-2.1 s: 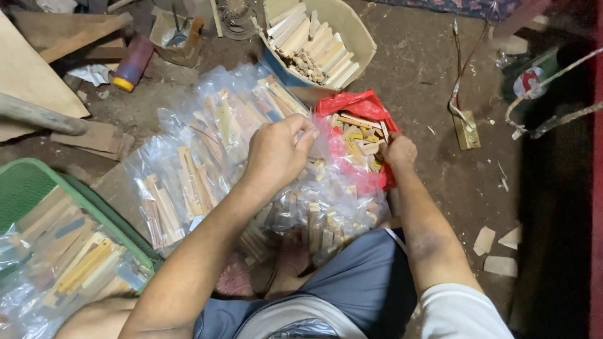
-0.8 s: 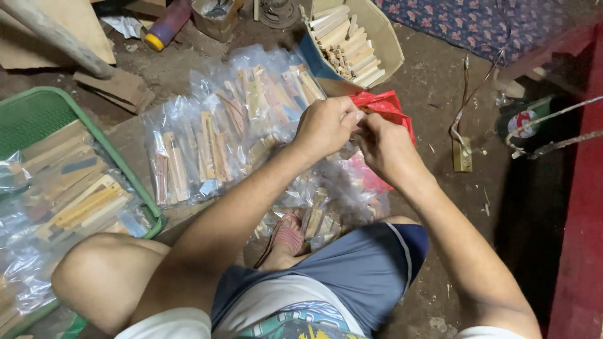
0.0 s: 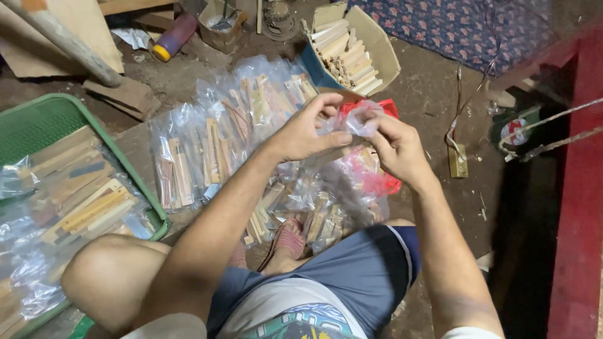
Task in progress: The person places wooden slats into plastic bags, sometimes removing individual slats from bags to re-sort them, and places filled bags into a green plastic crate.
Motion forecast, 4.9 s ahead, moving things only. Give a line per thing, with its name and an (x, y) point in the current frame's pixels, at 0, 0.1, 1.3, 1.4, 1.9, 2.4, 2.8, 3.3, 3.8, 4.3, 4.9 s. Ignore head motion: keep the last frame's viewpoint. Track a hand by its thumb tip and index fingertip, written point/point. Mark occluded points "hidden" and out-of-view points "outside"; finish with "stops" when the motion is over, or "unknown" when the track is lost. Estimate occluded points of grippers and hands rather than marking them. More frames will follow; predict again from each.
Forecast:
clear plastic bag of wooden slats: (347, 151) (350, 145) (325, 148) (328, 148) (333, 108) (323, 89) (314, 90) (312, 108) (313, 91) (319, 78) (319, 87)
pale wide wooden slat: hidden hidden hidden hidden hidden (352, 45) (384, 51) hidden hidden hidden hidden
pale wide wooden slat: hidden hidden hidden hidden hidden hidden hidden hidden hidden (360, 75) (367, 60)
left hand: (351, 139)/(340, 99) (336, 166)/(337, 110) (316, 123)/(317, 124) (319, 114)/(319, 121) (329, 72)/(322, 82) (318, 58)/(315, 68) (318, 58)/(310, 67) (320, 68)/(318, 74) (314, 63)/(312, 68) (319, 51)/(319, 58) (319, 55)/(320, 61)
right hand: (364, 134)/(362, 133) (389, 128)/(387, 133) (345, 146)/(349, 138) (354, 142)/(357, 135) (385, 94)/(387, 92) (348, 51)/(352, 62) (403, 63)/(406, 56) (318, 98)/(319, 96) (362, 81)/(369, 78) (344, 93)/(348, 90) (401, 53)/(396, 47)

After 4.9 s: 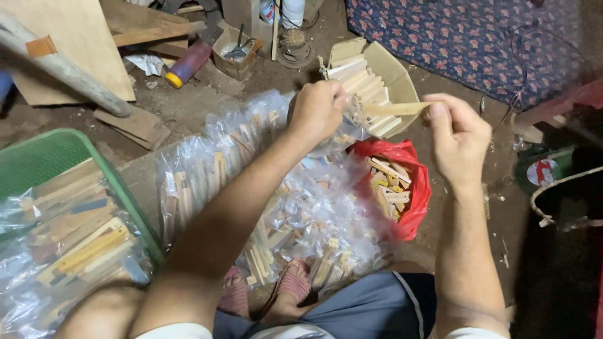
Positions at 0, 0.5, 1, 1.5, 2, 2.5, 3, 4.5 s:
clear plastic bag of wooden slats: (341, 132) (329, 163) (317, 197) (256, 166) (203, 211) (199, 198) (113, 235) (67, 193)
left hand: (343, 99)/(343, 105) (340, 124)/(338, 128) (311, 235)/(296, 156) (267, 244)/(248, 233) (160, 229)/(152, 190) (129, 242)/(117, 166) (21, 242)/(36, 238) (174, 206)/(196, 196)
right hand: (435, 106)/(429, 98) (340, 149)/(334, 148) (347, 163)/(336, 152) (285, 211)/(297, 169) (232, 252)/(240, 238) (245, 231)/(246, 222) (169, 233)/(180, 239) (159, 246)/(156, 209)

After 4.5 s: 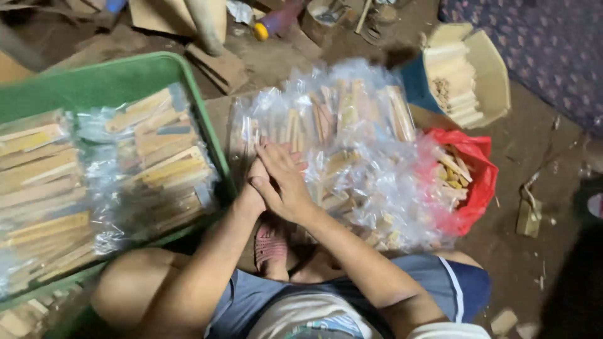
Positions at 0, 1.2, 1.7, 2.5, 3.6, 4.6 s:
clear plastic bag of wooden slats: hidden (385, 245) (397, 252) (408, 255) (448, 218) (435, 212)
left hand: (267, 143)/(282, 141) (366, 222)/(360, 217) (403, 241)/(385, 227) (420, 251)/(394, 226) (438, 201)/(428, 203) (433, 183)/(422, 188)
right hand: (257, 175)/(262, 140) (395, 238)/(396, 242) (401, 273)/(402, 272) (418, 269)/(415, 272) (479, 213)/(473, 206) (439, 234)/(444, 223)

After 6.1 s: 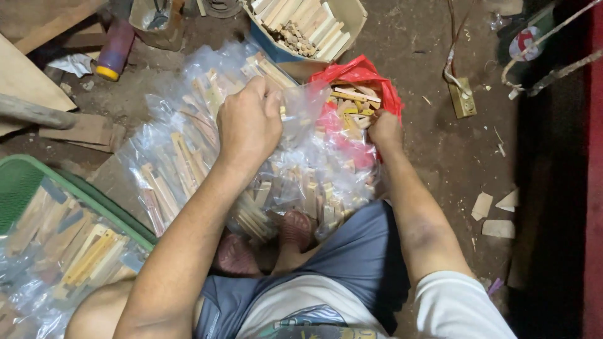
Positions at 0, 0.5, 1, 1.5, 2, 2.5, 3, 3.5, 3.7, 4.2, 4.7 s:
clear plastic bag of wooden slats: (294, 118) (294, 116) (291, 119) (294, 113) (292, 114) (290, 127) (300, 142) (293, 134) (295, 127) stops
thin wooden slat with holes: hidden hidden hidden hidden (370, 113) (352, 77) (318, 107) (289, 132) (291, 127) (293, 121) (291, 122)
right hand: (373, 127)/(376, 119) (376, 126)/(382, 120) (384, 125)/(386, 117) (372, 114)/(382, 112) (381, 107)/(386, 109) (400, 72)/(412, 57) (302, 118)/(297, 112) (375, 64)/(374, 60) (367, 112)/(366, 113) (350, 115)/(354, 116) (404, 65)/(409, 60)

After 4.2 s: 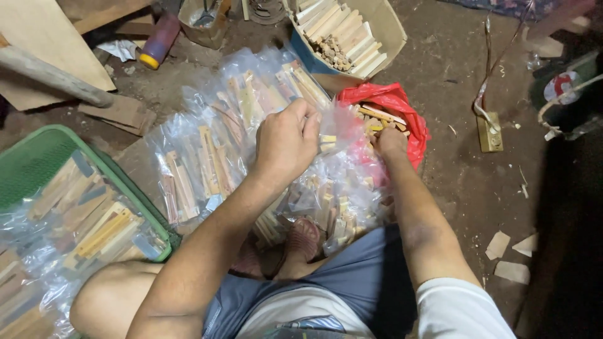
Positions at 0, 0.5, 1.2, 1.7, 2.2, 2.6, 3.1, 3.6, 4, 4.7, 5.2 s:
clear plastic bag of wooden slats: (330, 139) (326, 142) (325, 165) (312, 142) (303, 109) (301, 105) (301, 100) (297, 125) (300, 125) (293, 95) (293, 97)
pale wooden slat: hidden hidden hidden hidden (367, 61) (368, 68) (381, 43) hidden hidden hidden hidden
left hand: (316, 120)/(316, 124) (312, 117)/(312, 121) (321, 106)/(321, 112) (303, 114)/(301, 113) (288, 79)/(289, 86) (287, 71)/(289, 78) (297, 63)/(293, 76) (296, 69)/(293, 77) (292, 67)/(291, 77) (287, 63)/(287, 69) (286, 61)/(288, 67)
right hand: (373, 138)/(377, 139) (442, 101)/(448, 96) (330, 130)/(325, 125) (335, 126)/(324, 113) (370, 62)/(374, 54) (376, 60)/(395, 50) (411, 19)/(418, 18) (302, 99)/(299, 89) (306, 98)/(297, 93) (361, 71)/(360, 64) (352, 68)/(357, 66)

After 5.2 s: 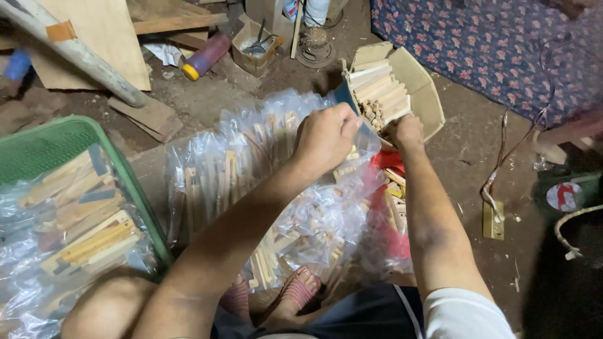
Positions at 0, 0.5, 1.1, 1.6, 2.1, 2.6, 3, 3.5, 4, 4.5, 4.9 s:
clear plastic bag of wooden slats: (353, 155) (356, 154) (354, 156) (345, 199) (343, 197) (394, 188) (362, 150) (330, 184) (332, 241) (330, 238) (308, 200)
pale wooden slat with holes: (398, 116) (401, 117) (433, 118) hidden hidden hidden hidden hidden hidden hidden hidden
left hand: (358, 122)/(356, 127) (354, 125)/(354, 129) (356, 126)/(351, 133) (366, 144)/(360, 152) (340, 200)/(335, 140) (371, 239)/(372, 203) (372, 221)/(351, 163) (365, 224)/(353, 184) (342, 232)/(360, 214) (332, 229)/(339, 208) (283, 200)/(293, 192)
right hand: (389, 128)/(394, 127) (391, 129)/(404, 130) (461, 128)/(458, 125) (357, 164)/(364, 171) (380, 178)/(369, 168) (469, 133)/(481, 102) (339, 204)/(352, 191) (328, 236)/(342, 227) (345, 202)/(352, 191) (372, 201)/(367, 196) (358, 228)/(323, 207)

